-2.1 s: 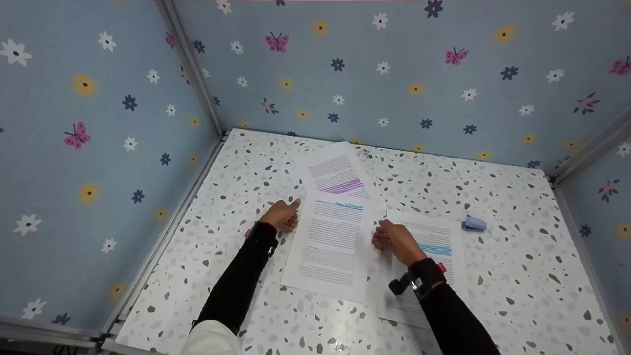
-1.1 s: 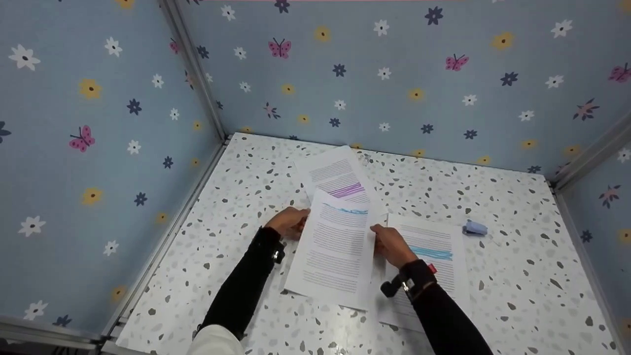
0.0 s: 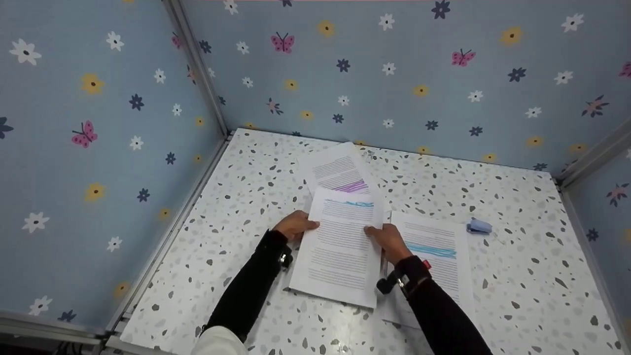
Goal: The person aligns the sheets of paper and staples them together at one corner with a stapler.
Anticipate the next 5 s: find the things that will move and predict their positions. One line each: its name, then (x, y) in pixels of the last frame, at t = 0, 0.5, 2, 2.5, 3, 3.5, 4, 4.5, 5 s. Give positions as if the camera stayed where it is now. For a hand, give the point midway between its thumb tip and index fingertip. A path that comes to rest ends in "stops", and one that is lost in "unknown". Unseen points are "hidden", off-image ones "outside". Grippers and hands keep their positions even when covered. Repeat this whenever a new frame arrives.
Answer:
printed sheet with blue highlight at top: (340, 246) (356, 235) (410, 237) (425, 236) (442, 245) (447, 254) (449, 262) (444, 268) (438, 269)
left hand: (314, 221) (327, 208) (374, 204) (389, 205) (403, 218) (408, 226) (410, 233) (406, 240) (400, 243)
right hand: (359, 223) (375, 214) (432, 214) (448, 215) (461, 223) (467, 232) (471, 238) (465, 245) (459, 248)

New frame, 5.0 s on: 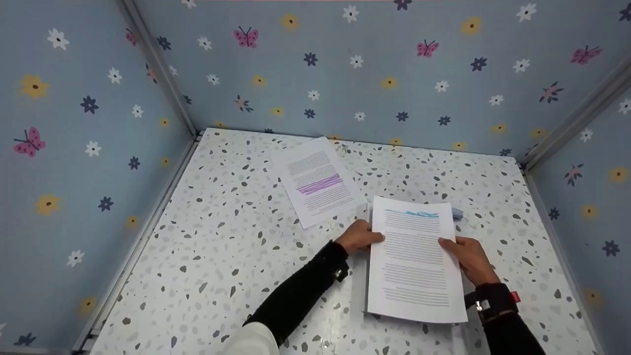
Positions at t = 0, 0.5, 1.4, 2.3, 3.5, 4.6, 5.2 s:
left hand: (376, 235) (370, 238) (364, 239) (363, 241) (361, 241) (362, 239) (354, 222)

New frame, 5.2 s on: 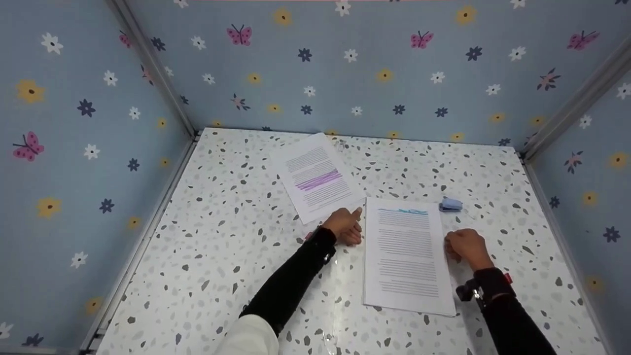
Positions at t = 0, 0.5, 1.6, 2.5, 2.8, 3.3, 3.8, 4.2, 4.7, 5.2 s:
printed sheet with purple highlight: (317, 177) (317, 177) (318, 174) (313, 182) (309, 184) (309, 193) (308, 204) (311, 216) (313, 229) (313, 237)
left hand: (353, 216) (358, 217) (321, 156) (313, 177) (309, 181) (308, 193) (308, 204) (310, 215) (311, 228) (311, 237)
right hand: (439, 236) (438, 236) (444, 217) (443, 224) (437, 222) (433, 224) (427, 228) (424, 230) (417, 230) (411, 231)

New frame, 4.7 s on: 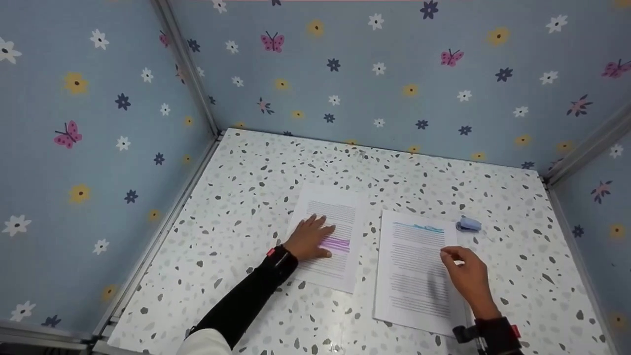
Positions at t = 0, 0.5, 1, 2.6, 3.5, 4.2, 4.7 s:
printed sheet with purple highlight: (327, 237) (327, 245) (327, 249) (323, 249) (327, 250) (327, 251) (339, 240)
left hand: (325, 235) (325, 245) (319, 229) (282, 207) (298, 216) (304, 223) (310, 212)
right hand: (434, 247) (428, 247) (404, 226) (360, 227) (352, 227) (352, 229) (356, 216)

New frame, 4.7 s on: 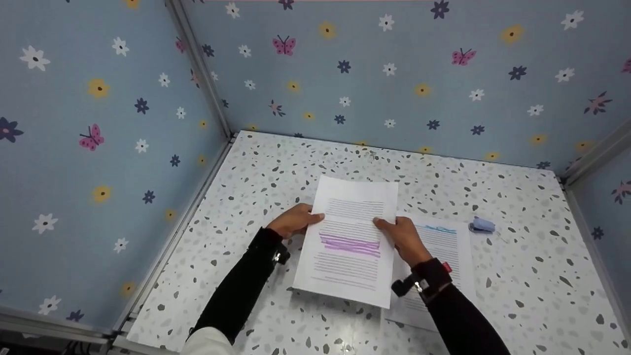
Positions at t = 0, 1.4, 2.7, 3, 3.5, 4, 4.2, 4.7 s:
printed sheet with purple highlight: (350, 240) (384, 238) (429, 253) (433, 253) (443, 262) (443, 270) (444, 267) (439, 267)
left hand: (321, 212) (352, 206) (394, 218) (398, 220) (408, 229) (404, 241) (404, 239) (399, 240)
right hand: (367, 216) (403, 214) (449, 230) (453, 230) (464, 240) (458, 244) (463, 242) (464, 246)

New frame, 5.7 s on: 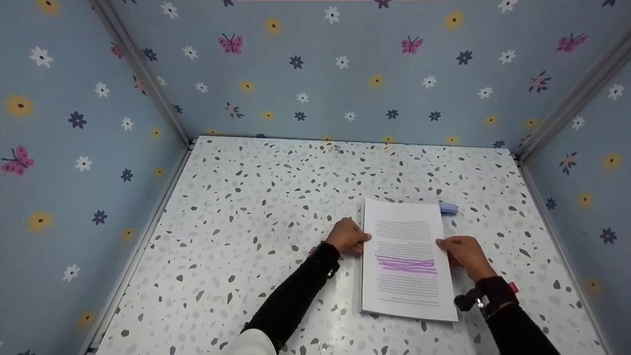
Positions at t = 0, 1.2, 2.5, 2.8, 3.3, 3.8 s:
left hand: (360, 235) (357, 239) (355, 239) (355, 237) (353, 236) (347, 226)

